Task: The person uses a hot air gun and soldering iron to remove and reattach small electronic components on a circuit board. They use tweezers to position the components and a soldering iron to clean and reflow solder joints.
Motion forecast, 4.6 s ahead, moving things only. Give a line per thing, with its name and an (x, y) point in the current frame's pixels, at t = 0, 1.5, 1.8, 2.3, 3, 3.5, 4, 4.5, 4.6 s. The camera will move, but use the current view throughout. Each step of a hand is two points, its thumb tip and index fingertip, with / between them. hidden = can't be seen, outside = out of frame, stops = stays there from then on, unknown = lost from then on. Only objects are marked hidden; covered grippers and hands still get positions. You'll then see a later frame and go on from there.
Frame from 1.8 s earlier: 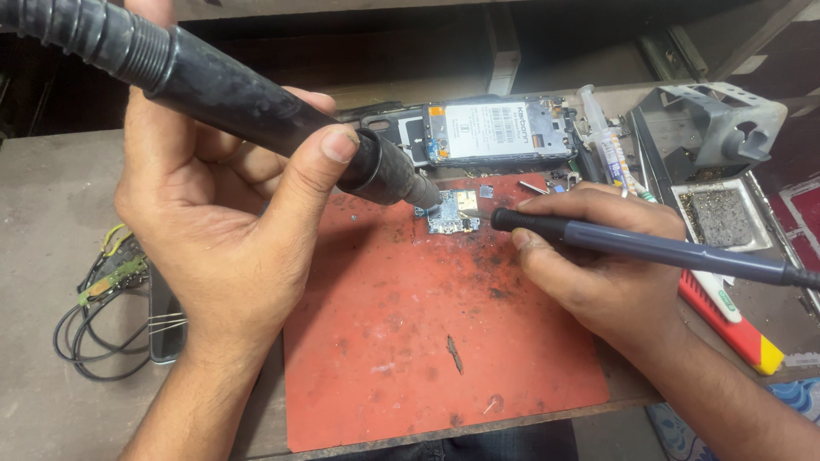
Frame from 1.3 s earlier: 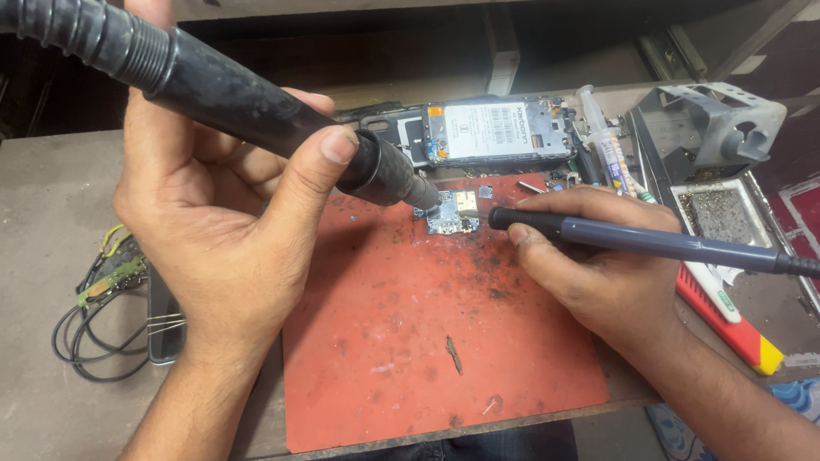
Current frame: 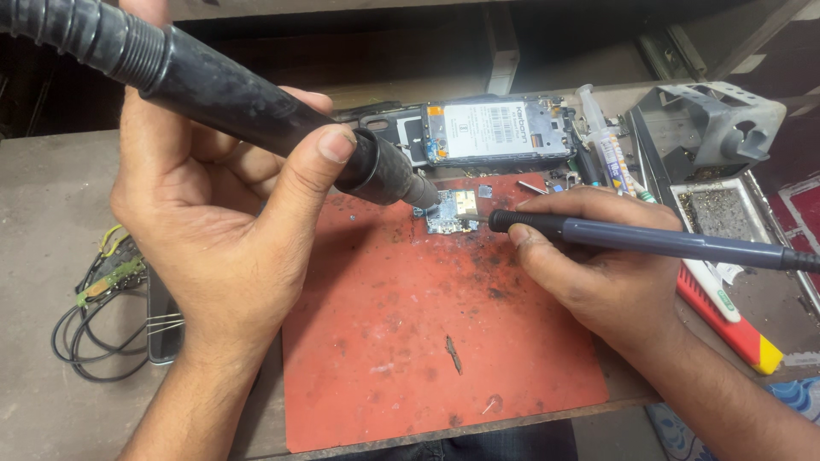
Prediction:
left hand: (333, 127)/(167, 7) (335, 126)/(169, 3) (336, 127)/(172, 2) (336, 131)/(175, 6) (345, 132)/(177, 4) (344, 135)/(175, 7) (336, 135)/(183, 15) (345, 135)/(173, 6) (344, 137)/(173, 8)

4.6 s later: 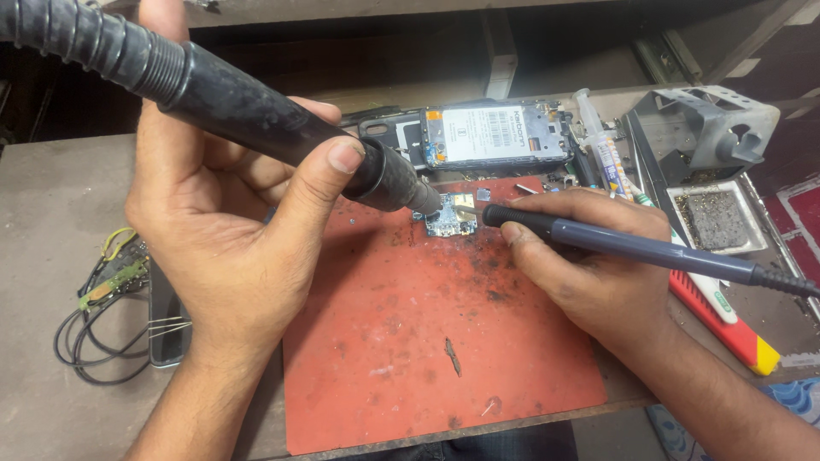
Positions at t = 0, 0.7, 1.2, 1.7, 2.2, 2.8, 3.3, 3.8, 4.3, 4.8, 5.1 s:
left hand: (343, 139)/(173, 13) (334, 141)/(182, 21) (341, 139)/(167, 8) (341, 136)/(168, 9) (341, 136)/(170, 11) (340, 135)/(170, 12) (341, 135)/(171, 10) (341, 137)/(171, 11) (343, 139)/(177, 14) (345, 139)/(158, 4) (346, 146)/(157, 2)

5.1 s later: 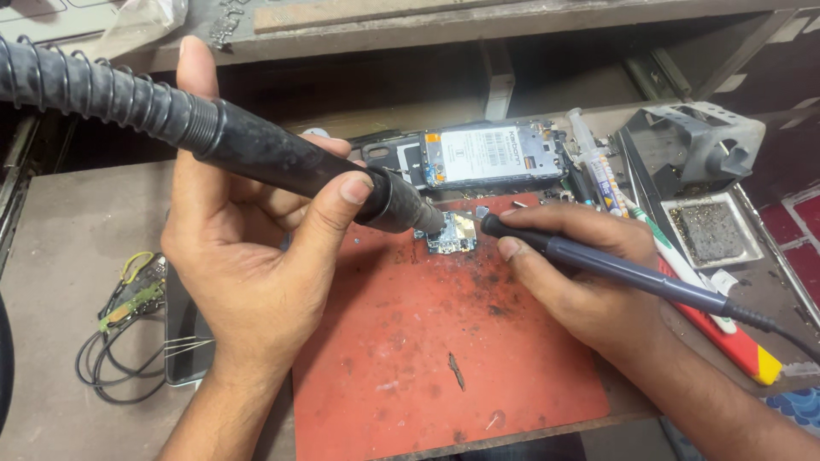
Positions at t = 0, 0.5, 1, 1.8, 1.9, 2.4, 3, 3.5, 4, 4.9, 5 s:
left hand: (356, 176)/(196, 60) (353, 180)/(194, 64) (347, 172)/(178, 57) (346, 177)/(185, 60) (348, 179)/(187, 59) (349, 176)/(187, 55) (349, 171)/(192, 59) (355, 166)/(207, 62) (361, 159)/(233, 61) (353, 169)/(277, 119) (350, 167)/(273, 120)

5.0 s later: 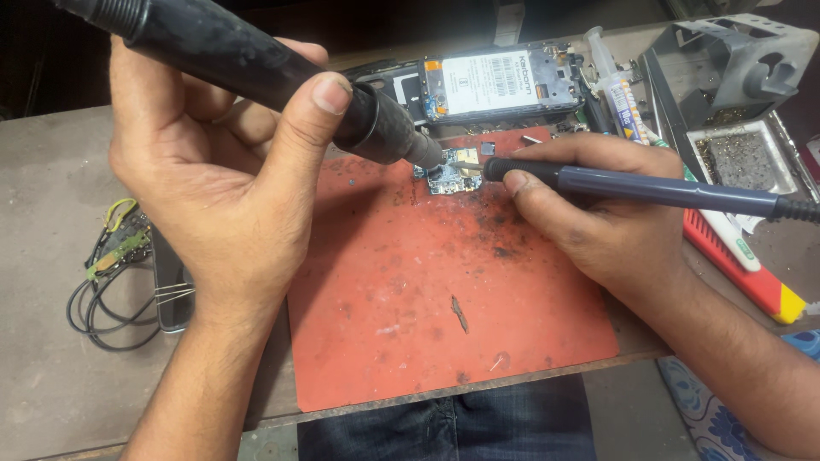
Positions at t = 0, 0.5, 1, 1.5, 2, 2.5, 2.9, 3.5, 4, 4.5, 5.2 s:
black hot air gun: (236, 59) (238, 62) (236, 61) (237, 65) (232, 68) (232, 69) (236, 71) (224, 66) (222, 65) (235, 70) (221, 69)
blue-grey soldering iron: (620, 184) (614, 188) (616, 189) (604, 193) (603, 195) (612, 195) (615, 195) (612, 192) (611, 193) (618, 191) (619, 193)
left hand: (324, 89)/(223, 25) (325, 86)/(225, 29) (326, 78)/outside (327, 80)/outside (323, 79)/outside (324, 84)/outside (324, 85)/outside (312, 88)/outside (312, 76)/outside (323, 91)/outside (311, 76)/outside
right hand: (519, 178)/(517, 163) (515, 180)/(514, 165) (515, 181)/(512, 165) (510, 186)/(507, 162) (507, 190)/(505, 167) (513, 189)/(512, 170) stops

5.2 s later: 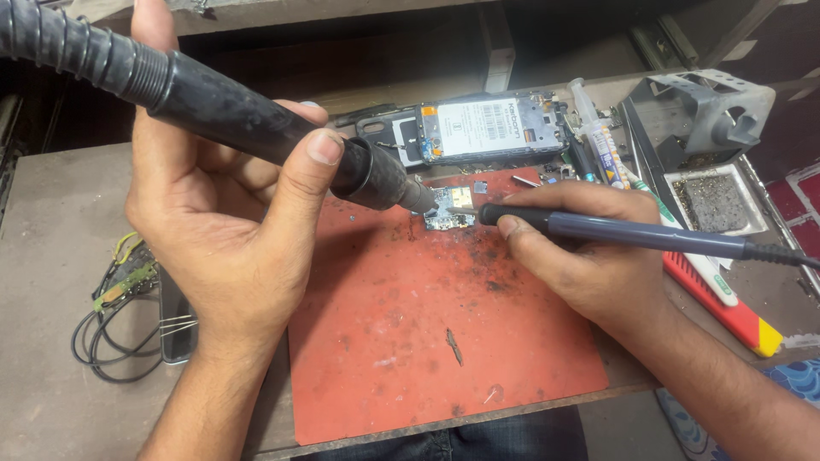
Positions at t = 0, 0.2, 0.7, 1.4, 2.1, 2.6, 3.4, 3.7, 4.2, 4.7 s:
black hot air gun: (243, 120) (242, 120) (235, 116) (238, 117) (239, 119) (240, 121) (242, 121) (218, 119) (228, 120) (229, 120)
left hand: (324, 127)/(151, 12) (321, 132)/(151, 23) (314, 134)/(153, 28) (319, 128)/(150, 19) (319, 127)/(146, 17) (318, 128)/(145, 19) (320, 134)/(152, 28) (304, 131)/(124, 30) (311, 125)/(137, 18) (313, 127)/(140, 21)

